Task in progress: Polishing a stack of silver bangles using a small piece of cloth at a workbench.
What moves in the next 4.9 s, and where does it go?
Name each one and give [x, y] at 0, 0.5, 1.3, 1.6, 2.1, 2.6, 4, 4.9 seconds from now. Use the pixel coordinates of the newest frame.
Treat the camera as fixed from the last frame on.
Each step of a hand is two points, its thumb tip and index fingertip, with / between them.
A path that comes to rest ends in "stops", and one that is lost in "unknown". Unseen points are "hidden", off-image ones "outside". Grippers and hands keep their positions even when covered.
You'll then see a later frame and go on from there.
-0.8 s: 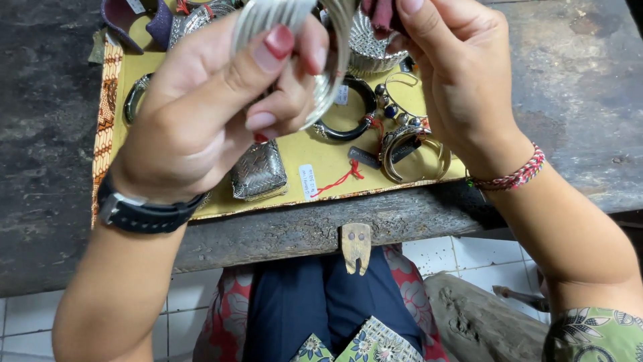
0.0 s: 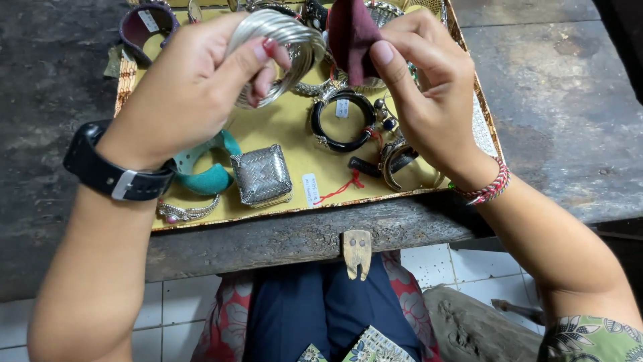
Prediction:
stack of silver bangles: [275, 56] [292, 90] [318, 107] [309, 112] [305, 106] [263, 101] [264, 121] [264, 121]
maroon polishing cloth: [352, 38] [329, 67] [372, 104] [369, 106] [365, 109] [361, 116] [356, 121] [353, 135]
black bangle with ornate jeweled metalwork: [165, 110] [165, 110] [165, 110] [165, 110] [165, 110] hidden hidden [272, 120]
left hand: [271, 42]/[283, 68] [293, 82]/[299, 100] [313, 108]/[305, 126] [310, 103]/[295, 126] [292, 96]/[308, 70] [244, 73]/[259, 75] [210, 112]/[190, 117] [300, 115]/[299, 121]
right hand: [378, 48]/[361, 48] [348, 76]/[338, 58] [331, 103]/[323, 81] [329, 111]/[340, 95] [329, 103]/[343, 108] [323, 113]/[316, 92] [325, 112]/[321, 111] [320, 136]/[310, 90]

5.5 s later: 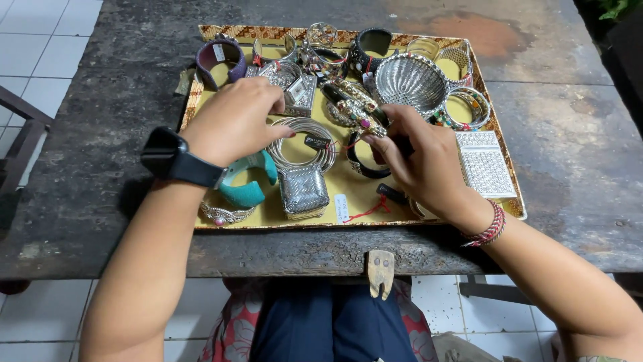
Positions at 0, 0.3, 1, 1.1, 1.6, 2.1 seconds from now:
stack of silver bangles: [303, 146] [301, 146] [231, 134] [229, 133] [224, 129] [224, 129]
black bangle with ornate jeweled metalwork: [354, 107] [350, 111] [345, 118] [345, 119] [345, 120] [340, 122]
turquoise cuff bracelet: [247, 180] [247, 180] [247, 180] [247, 180] [247, 180] [207, 166]
left hand: [292, 131]/[280, 115] [283, 139]/[267, 131] [195, 109]/[203, 106] [194, 106]/[201, 103] [204, 114]/[204, 124] [195, 144]/[206, 139]

